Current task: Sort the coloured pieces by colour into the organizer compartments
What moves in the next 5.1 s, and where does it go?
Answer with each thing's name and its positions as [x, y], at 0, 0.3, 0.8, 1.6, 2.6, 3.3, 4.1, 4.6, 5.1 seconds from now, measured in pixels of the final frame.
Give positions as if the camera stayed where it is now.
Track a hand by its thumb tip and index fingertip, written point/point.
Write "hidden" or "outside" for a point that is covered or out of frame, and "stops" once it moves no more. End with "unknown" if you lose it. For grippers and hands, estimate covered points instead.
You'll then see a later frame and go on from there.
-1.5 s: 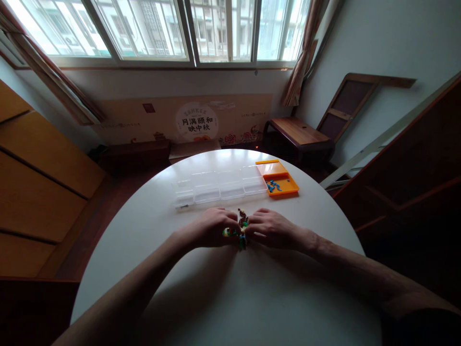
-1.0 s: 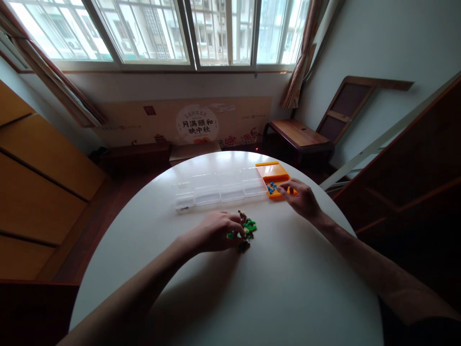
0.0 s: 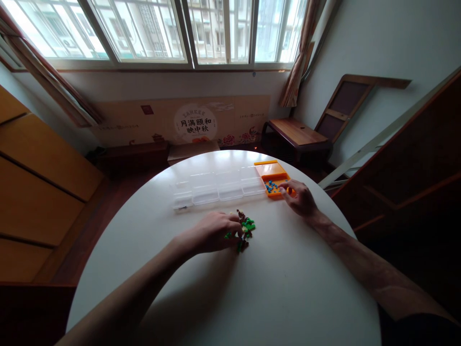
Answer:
left hand: [241, 240]/[242, 240] [243, 239]/[242, 238] [243, 235]/[241, 234] [240, 232]/[236, 234] [230, 224]/[229, 226] [224, 232]/[225, 234] [225, 229]/[225, 235] [228, 232]/[230, 236] [235, 220]/[234, 222]
right hand: [281, 189]/[280, 191] [281, 189]/[279, 190] [282, 190]/[279, 191] [282, 190]/[278, 191] [254, 204]/[254, 207] [279, 189]/[278, 190] [263, 201]/[261, 203] [263, 203]/[260, 206] [257, 211]/[254, 213]

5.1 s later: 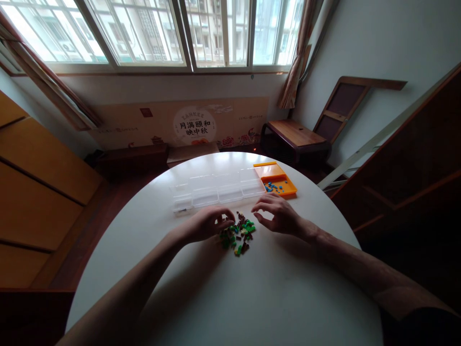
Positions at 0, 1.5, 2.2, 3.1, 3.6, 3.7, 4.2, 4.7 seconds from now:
small blue piece: hidden hidden hidden hidden [245, 220] [244, 219] [274, 182] hidden
left hand: [234, 223]/[234, 224] [233, 223]/[235, 222] [242, 229]/[243, 227] [243, 223]/[241, 224] [243, 221]/[242, 221] [242, 220]/[242, 220] [237, 217]/[237, 218] [241, 230]/[248, 227]
right hand: [256, 214]/[253, 216] [279, 181]/[281, 182] [272, 189]/[272, 188] [266, 197]/[264, 197] [247, 223]/[246, 222] [247, 222]/[246, 222] [277, 182]/[275, 184] [253, 224]/[252, 225]

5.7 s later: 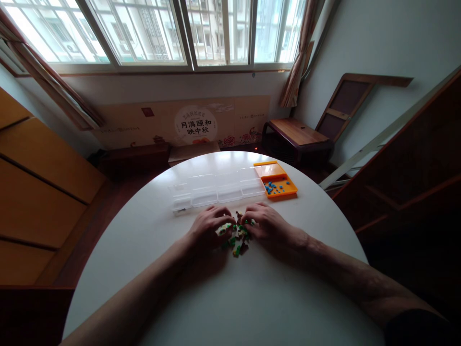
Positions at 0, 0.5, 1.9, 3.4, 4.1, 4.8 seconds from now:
green building brick: hidden hidden [249, 223] [251, 188] stops
left hand: [231, 227]/[236, 225] [232, 224]/[235, 224] [231, 222]/[232, 223] [224, 223]/[226, 223] [228, 222]/[229, 222] [231, 222]/[232, 221]
right hand: [245, 225]/[242, 226] [262, 194]/[261, 196] [251, 230]/[251, 228] [246, 220]/[244, 224] [244, 220]/[245, 221] [249, 221]/[247, 223]

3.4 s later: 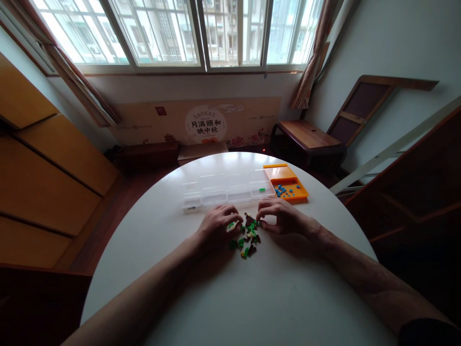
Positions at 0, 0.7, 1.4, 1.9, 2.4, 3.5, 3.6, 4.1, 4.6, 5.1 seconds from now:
left hand: [240, 224]/[241, 224] [244, 223]/[244, 223] [246, 223]/[247, 222] [245, 222]/[246, 222] [246, 222]/[247, 222] [251, 223]/[250, 221] [250, 223]/[249, 221] [249, 222]/[249, 220] stops
right hand: [262, 222]/[260, 226] [260, 222]/[261, 223] [265, 224]/[262, 225] [278, 190]/[278, 191] [276, 210]/[274, 212] [274, 192]/[270, 190] [270, 200]/[266, 201] [265, 218]/[264, 222] [273, 188]/[270, 187] [262, 220]/[261, 221]

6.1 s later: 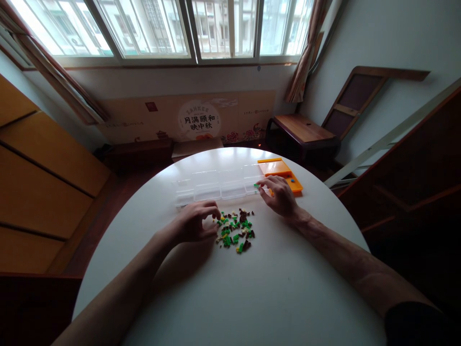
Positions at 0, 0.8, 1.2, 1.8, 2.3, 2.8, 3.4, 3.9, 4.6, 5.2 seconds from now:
small green piece: hidden hidden [226, 208] [239, 212] [240, 213] [260, 188] hidden hidden hidden hidden
small green piece: hidden hidden hidden hidden hidden hidden [228, 208] [237, 213] [260, 184] hidden
left hand: [217, 225]/[218, 223] [218, 216]/[217, 217] [225, 209]/[223, 209] [236, 219]/[238, 216] [236, 220]/[238, 218] [220, 209]/[224, 207] [228, 209]/[227, 211] [234, 213]/[233, 216] [219, 215]/[220, 216] [224, 220]/[225, 221]
right hand: [260, 188]/[257, 186] [256, 197]/[252, 195] [249, 208]/[246, 208] [241, 217]/[241, 212] [243, 217]/[243, 216] [262, 189]/[261, 186] [250, 204]/[248, 203] [238, 215]/[239, 215] [261, 185]/[260, 184] [260, 190]/[257, 189]

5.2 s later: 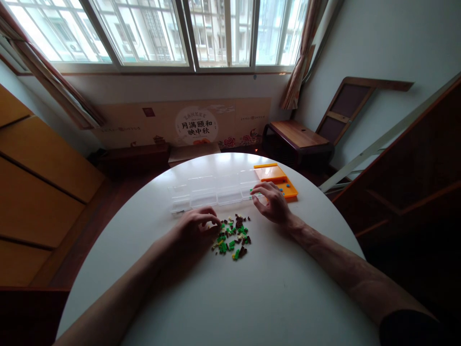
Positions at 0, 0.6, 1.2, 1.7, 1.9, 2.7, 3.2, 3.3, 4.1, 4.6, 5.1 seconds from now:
small green piece: hidden hidden [223, 223] [232, 219] [233, 220] [254, 192] [247, 191] stops
small green piece: hidden hidden hidden hidden hidden hidden [221, 221] [221, 222] [236, 220] [238, 220] [255, 190]
left hand: [219, 228]/[220, 229] [219, 225]/[218, 227] [221, 223]/[221, 225] [229, 219]/[230, 219] [230, 223]/[233, 220] [222, 224]/[224, 222] [217, 223]/[220, 223] [217, 222]/[219, 224] [234, 221]/[233, 224] [236, 222]/[237, 224] [224, 220]/[225, 219]
right hand: [255, 197]/[251, 196] [254, 198]/[251, 198] [253, 200]/[250, 201] [234, 224]/[232, 221] [235, 222]/[234, 221] [255, 193]/[258, 196] [253, 196]/[257, 201] [253, 197]/[256, 201] [238, 224]/[239, 221] [239, 222]/[239, 223] [256, 192]/[255, 190]

